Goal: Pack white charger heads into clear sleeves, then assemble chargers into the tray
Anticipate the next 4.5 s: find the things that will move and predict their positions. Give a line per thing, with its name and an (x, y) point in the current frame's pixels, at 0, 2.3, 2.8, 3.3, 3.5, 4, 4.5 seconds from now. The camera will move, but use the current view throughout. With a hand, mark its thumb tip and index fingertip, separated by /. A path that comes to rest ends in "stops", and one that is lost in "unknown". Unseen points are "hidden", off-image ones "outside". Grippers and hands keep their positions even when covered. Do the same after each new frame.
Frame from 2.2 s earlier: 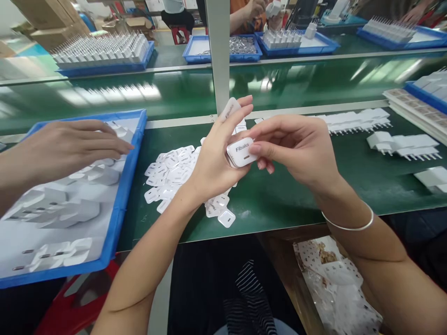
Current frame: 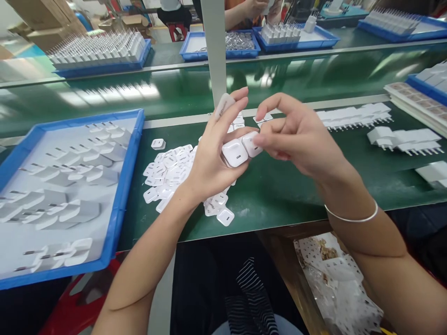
white charger heads with logo faceplates: (242, 149) (250, 124) hidden hidden hidden hidden hidden
small stack of white faceplates: (223, 106) hidden (278, 142) (256, 151) (256, 148) hidden hidden
bunch of white charger bodies: (433, 174) (433, 174) (433, 174) (445, 164) (380, 158) (236, 147) (248, 164)
left hand: (269, 158)/(264, 95) outside (298, 145)/(281, 112) (265, 145)/(263, 153) (275, 158)/(265, 144) (258, 146)/(243, 127) (257, 175)/(272, 156)
right hand: (251, 140)/(263, 122) (251, 125)/(251, 133) (301, 141)/(292, 127) (425, 164)/outside (362, 162)/(391, 149) (241, 176)/(259, 133) (251, 135)/(246, 139)

